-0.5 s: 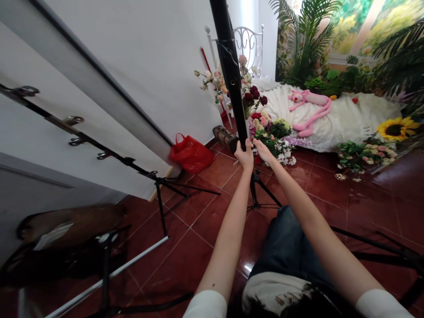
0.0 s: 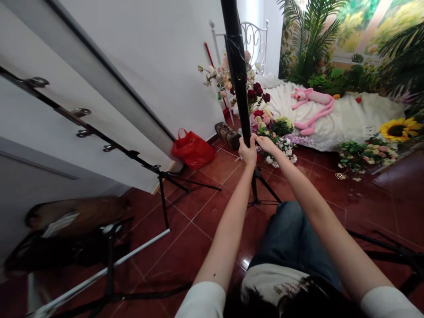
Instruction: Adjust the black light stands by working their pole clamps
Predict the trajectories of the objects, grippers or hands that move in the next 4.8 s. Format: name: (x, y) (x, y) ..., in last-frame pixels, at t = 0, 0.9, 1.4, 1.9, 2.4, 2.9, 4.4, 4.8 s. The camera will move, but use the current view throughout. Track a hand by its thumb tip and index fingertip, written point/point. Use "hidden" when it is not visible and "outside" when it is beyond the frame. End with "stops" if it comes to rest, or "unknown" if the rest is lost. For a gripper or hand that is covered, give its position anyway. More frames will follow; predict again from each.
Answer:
black tripod light stand: (245, 124) (334, 212) stops
black tripod light stand with studio strobe: (397, 256) (397, 256) outside outside outside outside outside outside
left hand: (251, 135)/(249, 137) (338, 182)/(336, 172) outside outside outside outside outside outside
right hand: (252, 136)/(256, 146) (418, 279)/(411, 276) outside outside outside outside outside outside

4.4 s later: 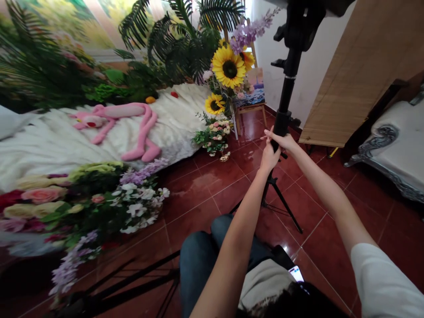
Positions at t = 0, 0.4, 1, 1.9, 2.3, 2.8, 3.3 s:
left hand: (280, 145)/(275, 136) (280, 142)/(276, 139) (281, 142)/(278, 143) stops
right hand: (263, 131)/(269, 139) (264, 115)/(272, 127) (268, 83)/(273, 97) (287, 167)/(285, 153) (283, 158)/(287, 162) (286, 151)/(284, 161) (282, 160)/(285, 159)

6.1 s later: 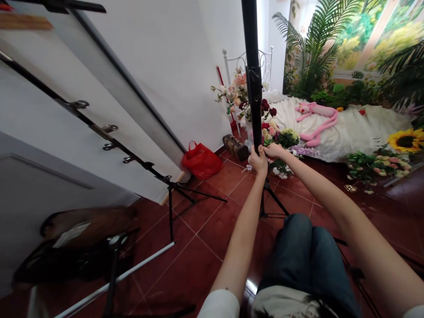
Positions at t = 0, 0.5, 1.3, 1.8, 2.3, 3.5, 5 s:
black tripod light stand: (257, 131) (257, 132) (257, 132) (257, 133) (258, 135) (259, 144) (258, 144)
left hand: (258, 144)/(259, 148) (257, 144)/(259, 147) (258, 144)/(258, 147) (258, 144)/(258, 146) (267, 151)/(263, 151) (266, 152)/(262, 154) (263, 152)/(259, 155)

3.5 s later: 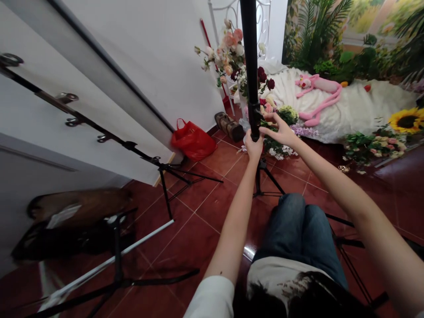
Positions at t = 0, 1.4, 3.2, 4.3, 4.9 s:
black tripod light stand: (254, 119) (253, 120) (254, 121) (343, 195) (343, 195)
black tripod light stand with studio strobe: (346, 243) (346, 243) (346, 243) (346, 243) outside
left hand: (263, 130)/(258, 133) (259, 130)/(254, 133) (260, 130)/(254, 132) outside outside
right hand: (259, 130)/(258, 119) (256, 128)/(260, 129) (262, 125)/(266, 134) outside outside

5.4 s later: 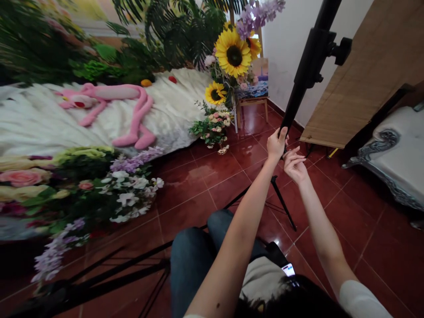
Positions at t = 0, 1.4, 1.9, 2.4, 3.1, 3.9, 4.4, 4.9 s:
black tripod light stand with studio strobe: (288, 120) (298, 125) (297, 132) (292, 132) (295, 131) (299, 131) (299, 134) outside
left hand: (285, 126)/(289, 137) (298, 138)/(286, 137) (289, 141)/(283, 133) (290, 140)/(285, 137) (289, 138)/(285, 138) (290, 139)/(286, 138) (281, 150)/(278, 145) (77, 293)/(87, 289)
right hand: (295, 153)/(293, 152) (278, 96)/(288, 98) (271, 133)/(279, 128) (282, 154)/(290, 140) (290, 150)/(285, 159) (286, 153)/(288, 157) (291, 146)/(286, 162) (298, 156)/(279, 157)

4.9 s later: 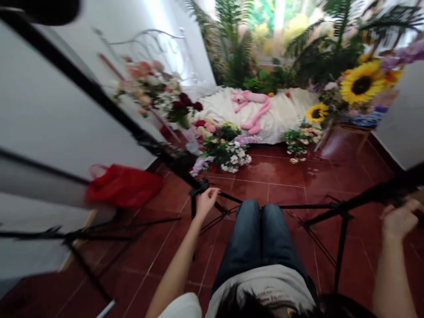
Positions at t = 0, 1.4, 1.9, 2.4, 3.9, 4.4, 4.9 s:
black tripod light stand: (169, 159) (153, 143) (154, 143) (156, 144) (150, 142) (144, 144) (155, 143)
left hand: (219, 190)/(220, 192) (164, 155)/(163, 156) (162, 155)/(163, 156) (162, 155)/(165, 156) (167, 158)/(159, 155) (163, 156)/(163, 156) (162, 156)/(164, 155)

